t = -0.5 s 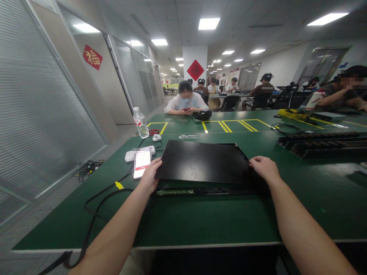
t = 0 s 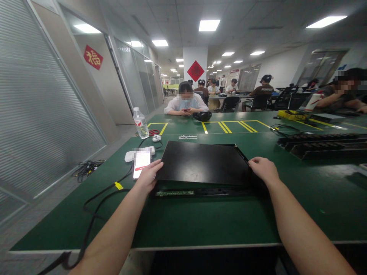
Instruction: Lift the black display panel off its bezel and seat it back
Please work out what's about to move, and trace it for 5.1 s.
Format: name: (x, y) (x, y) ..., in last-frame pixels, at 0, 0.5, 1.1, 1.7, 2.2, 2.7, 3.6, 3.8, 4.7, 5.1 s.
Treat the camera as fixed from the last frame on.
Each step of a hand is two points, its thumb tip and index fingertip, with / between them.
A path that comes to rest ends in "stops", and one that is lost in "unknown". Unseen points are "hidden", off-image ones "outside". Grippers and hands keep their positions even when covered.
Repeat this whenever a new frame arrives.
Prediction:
left hand: (164, 164)/(164, 159) (166, 168)/(164, 165) (167, 173)/(163, 172) (167, 174)/(164, 174) (165, 173)/(165, 173) (170, 175)/(170, 170) (161, 171)/(162, 161) (161, 171)/(162, 161) (161, 167)/(161, 156) (161, 166)/(159, 154)

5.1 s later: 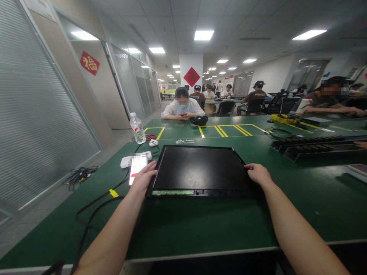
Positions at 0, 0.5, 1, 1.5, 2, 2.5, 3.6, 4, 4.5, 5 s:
black display panel: (201, 168) (200, 167) (201, 166) (200, 166) (200, 166) (201, 164) (199, 159) (205, 154) (216, 154) (260, 146)
left hand: (158, 172)/(156, 159) (158, 170)/(154, 160) (164, 172)/(159, 162) (167, 170)/(165, 164) (166, 170)/(165, 162) (162, 166)/(165, 158) (157, 167)/(159, 155) (152, 164)/(155, 155) (161, 163)/(164, 161) (171, 179)/(172, 174)

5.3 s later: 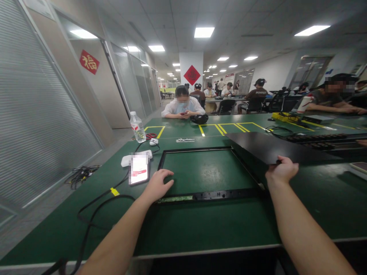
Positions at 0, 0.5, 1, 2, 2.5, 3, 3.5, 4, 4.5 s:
black display panel: (276, 148) (271, 150) (267, 152) (262, 149) (247, 146) (225, 150) (213, 154) (198, 158) (195, 160)
left hand: (172, 180)/(174, 176) (173, 182)/(175, 177) (172, 182)/(175, 179) (173, 183)/(176, 179) (170, 176)/(171, 170) (160, 165)/(160, 160) (155, 163)/(160, 159) (148, 162)/(149, 156) (149, 162)/(150, 155)
right hand: (276, 158)/(288, 158) (272, 160)/(283, 159) (264, 164)/(272, 162) (258, 156)/(266, 158) (264, 155)/(269, 154) (264, 157)/(263, 152) (260, 157)/(254, 151) (246, 162)/(238, 158) (244, 162)/(239, 159)

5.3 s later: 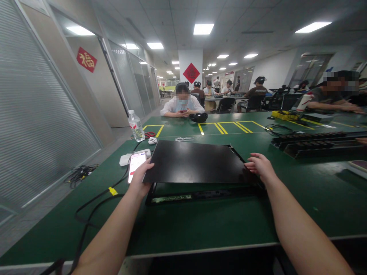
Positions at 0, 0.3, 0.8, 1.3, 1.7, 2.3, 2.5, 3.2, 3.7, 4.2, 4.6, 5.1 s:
left hand: (155, 165)/(158, 154) (155, 165)/(157, 155) (156, 165)/(157, 157) (157, 165)/(157, 157) (159, 165)/(159, 157) (162, 165)/(161, 158) (161, 166)/(161, 158) stops
right hand: (247, 160)/(248, 154) (248, 159)/(250, 152) (247, 158)/(250, 154) (248, 156)/(251, 154) (248, 157)/(252, 154) (249, 160)/(251, 155) (248, 161)/(250, 155) (246, 162)/(244, 163) stops

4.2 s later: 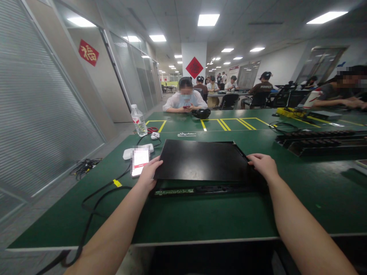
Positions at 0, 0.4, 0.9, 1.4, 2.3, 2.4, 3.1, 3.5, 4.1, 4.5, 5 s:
left hand: (165, 162)/(165, 155) (164, 162)/(164, 155) (164, 162)/(164, 155) (165, 167)/(165, 162) (163, 169)/(166, 167) (163, 169)/(165, 167) (163, 170)/(165, 165) (161, 169)/(164, 163) (156, 173)/(164, 164) (157, 172)/(164, 164) (161, 168)/(160, 158)
right hand: (249, 157)/(247, 158) (250, 158)/(247, 159) (251, 160)/(248, 160) (251, 159)/(247, 160) (251, 159)/(248, 160) (251, 159)/(248, 160) (251, 159)/(248, 160) (253, 158)/(249, 157) (248, 161)/(245, 161) (251, 164)/(245, 160) (253, 166)/(246, 161)

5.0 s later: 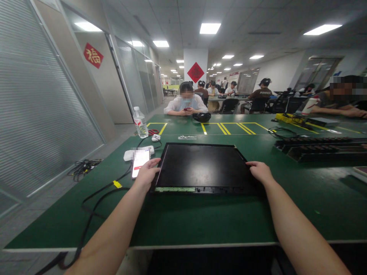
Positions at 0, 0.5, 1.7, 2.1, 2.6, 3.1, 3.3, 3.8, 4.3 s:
left hand: (161, 170)/(161, 160) (160, 167)/(159, 156) (166, 163)/(162, 156) (168, 169)/(166, 161) (163, 169)/(165, 163) (167, 168)/(164, 164) (167, 168)/(165, 165) (167, 169)/(164, 164) (167, 162)/(169, 153)

